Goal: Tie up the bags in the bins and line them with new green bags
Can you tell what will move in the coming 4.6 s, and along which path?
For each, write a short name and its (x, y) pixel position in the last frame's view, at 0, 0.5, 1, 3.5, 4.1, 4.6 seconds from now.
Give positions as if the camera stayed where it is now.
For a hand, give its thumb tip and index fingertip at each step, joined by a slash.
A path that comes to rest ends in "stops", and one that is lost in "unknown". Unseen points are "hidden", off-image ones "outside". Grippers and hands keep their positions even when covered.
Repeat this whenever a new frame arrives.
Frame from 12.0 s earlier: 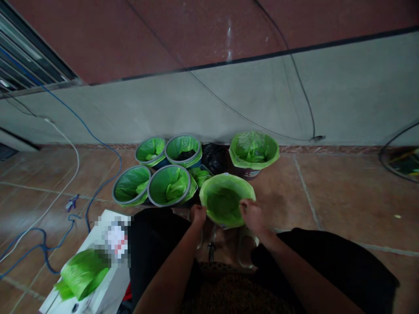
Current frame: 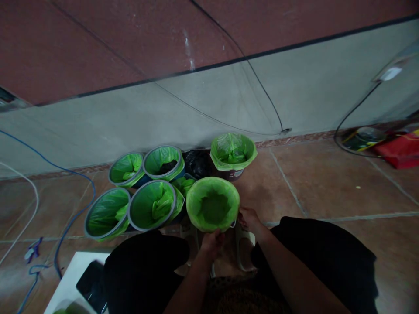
white bucket with green liner: (213, 206) (214, 204) (213, 203) (222, 209) stops
left hand: (222, 228)/(219, 231) (220, 225)/(217, 232) (192, 205)/(185, 201) (200, 194)/(191, 190) (201, 192)/(201, 193) (201, 199)/(192, 191)
right hand: (238, 206)/(239, 210) (236, 203)/(234, 201) (228, 184)/(231, 179) (227, 187)/(229, 180) (212, 186)/(211, 186) (224, 186)/(223, 186)

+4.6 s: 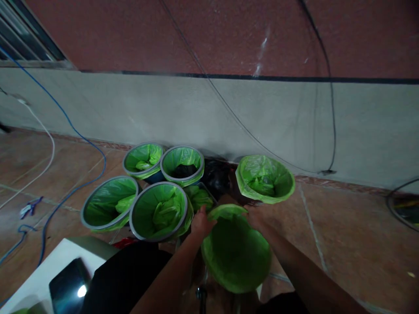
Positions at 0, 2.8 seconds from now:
left hand: (215, 222)/(206, 207) (214, 210)/(208, 201)
right hand: (243, 215)/(241, 213) (254, 222)/(256, 216)

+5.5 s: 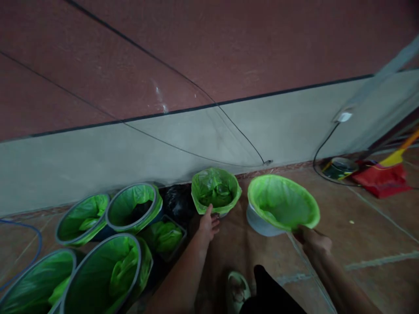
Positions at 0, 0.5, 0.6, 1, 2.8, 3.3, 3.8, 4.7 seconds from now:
white bucket with green liner: (280, 206) (264, 195) (260, 194) (236, 189) stops
dark bucket with green liner: (215, 193) (209, 194) (208, 194) (191, 194) (189, 197) stops
grey-rimmed bin with green liner and black bag: (134, 208) (134, 208) (134, 208) (134, 208) (134, 208) (134, 208) (135, 210) (146, 205)
right hand: (296, 225)/(304, 227) (275, 214)/(282, 216) unknown

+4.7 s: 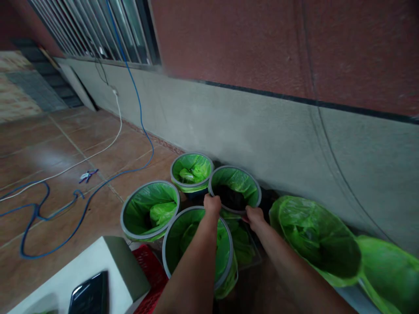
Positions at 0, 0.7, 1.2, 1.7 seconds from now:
grey-rimmed bin with green liner and black bag: (234, 191) (370, 308) outside outside
left hand: (219, 197)/(218, 194) outside/(283, 303) outside outside
right hand: (244, 207)/(245, 205) outside unknown

